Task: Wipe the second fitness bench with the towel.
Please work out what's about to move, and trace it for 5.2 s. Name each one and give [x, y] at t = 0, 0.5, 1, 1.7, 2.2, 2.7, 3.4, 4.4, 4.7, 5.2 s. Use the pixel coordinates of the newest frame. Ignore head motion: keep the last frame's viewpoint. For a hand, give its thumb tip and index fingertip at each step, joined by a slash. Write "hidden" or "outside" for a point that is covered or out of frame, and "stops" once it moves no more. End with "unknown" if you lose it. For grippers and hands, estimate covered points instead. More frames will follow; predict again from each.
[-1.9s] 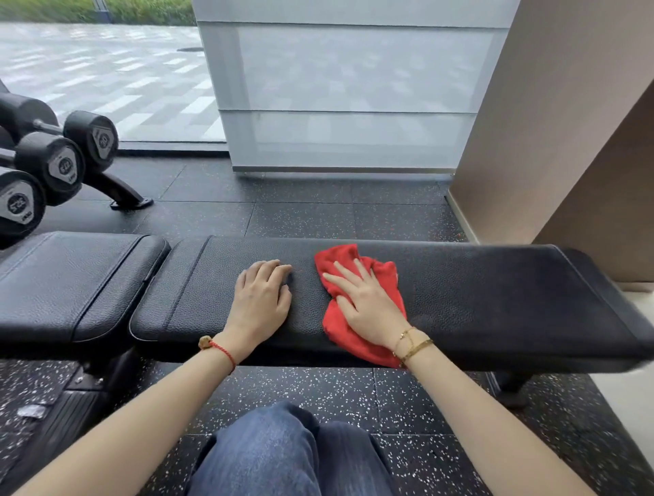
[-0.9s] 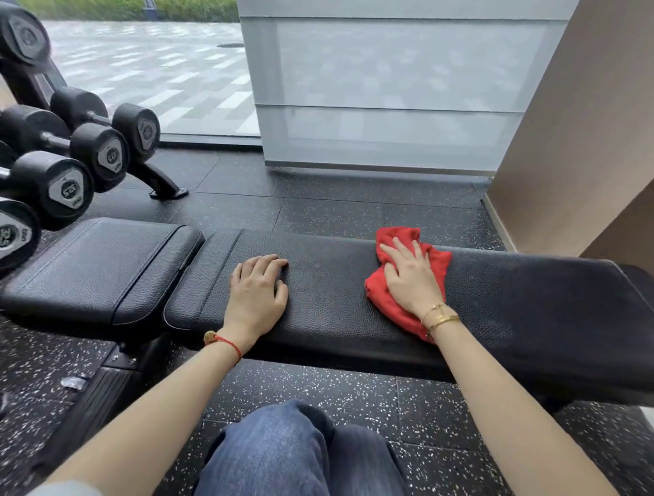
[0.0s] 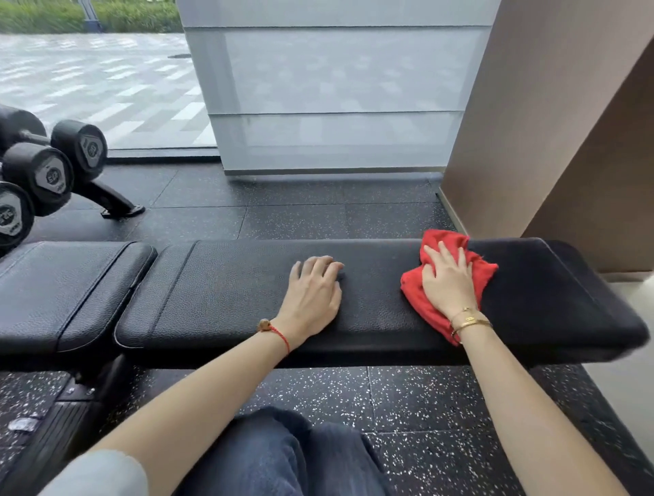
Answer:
red towel: [448, 283] [533, 305] [497, 298] [506, 270] [463, 296] [353, 277] [315, 276] [272, 289] [314, 293] [301, 291]
left hand: [336, 282]/[340, 264] [394, 288]/[394, 272] [395, 289]/[394, 273] [394, 291]/[393, 274] [378, 286]/[384, 272] [263, 289]/[266, 273] [220, 291]/[219, 277] stops
right hand: [429, 265]/[427, 247] [518, 283]/[514, 264] [478, 277]/[473, 257] [487, 252]/[480, 237] [446, 276]/[432, 258] [331, 266]/[323, 246] [290, 267]/[281, 248] [247, 288]/[231, 267] [289, 285]/[278, 264] [277, 286]/[265, 265]

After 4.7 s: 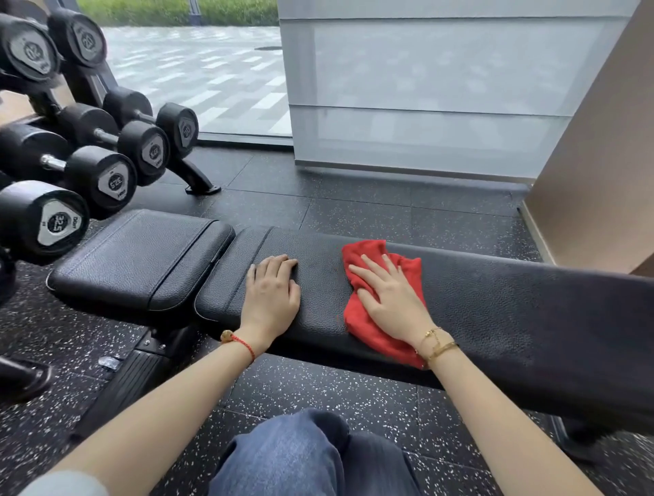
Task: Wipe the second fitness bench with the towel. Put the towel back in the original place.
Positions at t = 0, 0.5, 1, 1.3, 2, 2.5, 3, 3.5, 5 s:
red towel: [384, 301] [371, 296] [465, 302] [368, 277] [350, 285] [350, 285] [348, 286] [347, 271] hidden
left hand: [292, 283]/[292, 265] [292, 283]/[293, 265] [292, 283]/[292, 266] [291, 282]/[292, 264] [292, 282]/[292, 263] [291, 282]/[292, 264] [292, 284]/[291, 264] [284, 253]/[289, 239] unknown
right hand: [360, 287]/[351, 264] [348, 287]/[338, 263] [441, 280]/[437, 258] [342, 264]/[335, 244] [345, 274]/[358, 263] [370, 273]/[376, 269] [350, 279]/[367, 274] [354, 251]/[356, 251] unknown

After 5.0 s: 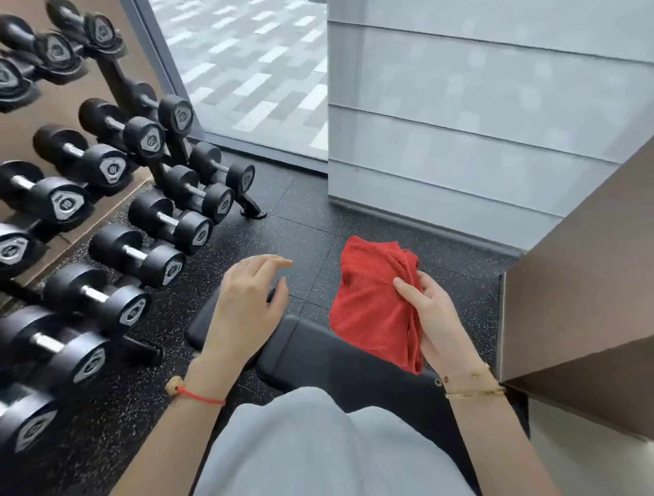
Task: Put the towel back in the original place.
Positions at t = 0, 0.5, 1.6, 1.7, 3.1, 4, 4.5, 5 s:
red towel: [377, 303] [357, 349] outside hidden hidden hidden hidden hidden
left hand: [281, 281]/[288, 267] [243, 411]/[240, 386] unknown
right hand: [392, 279]/[390, 268] [361, 321]/[349, 310] unknown

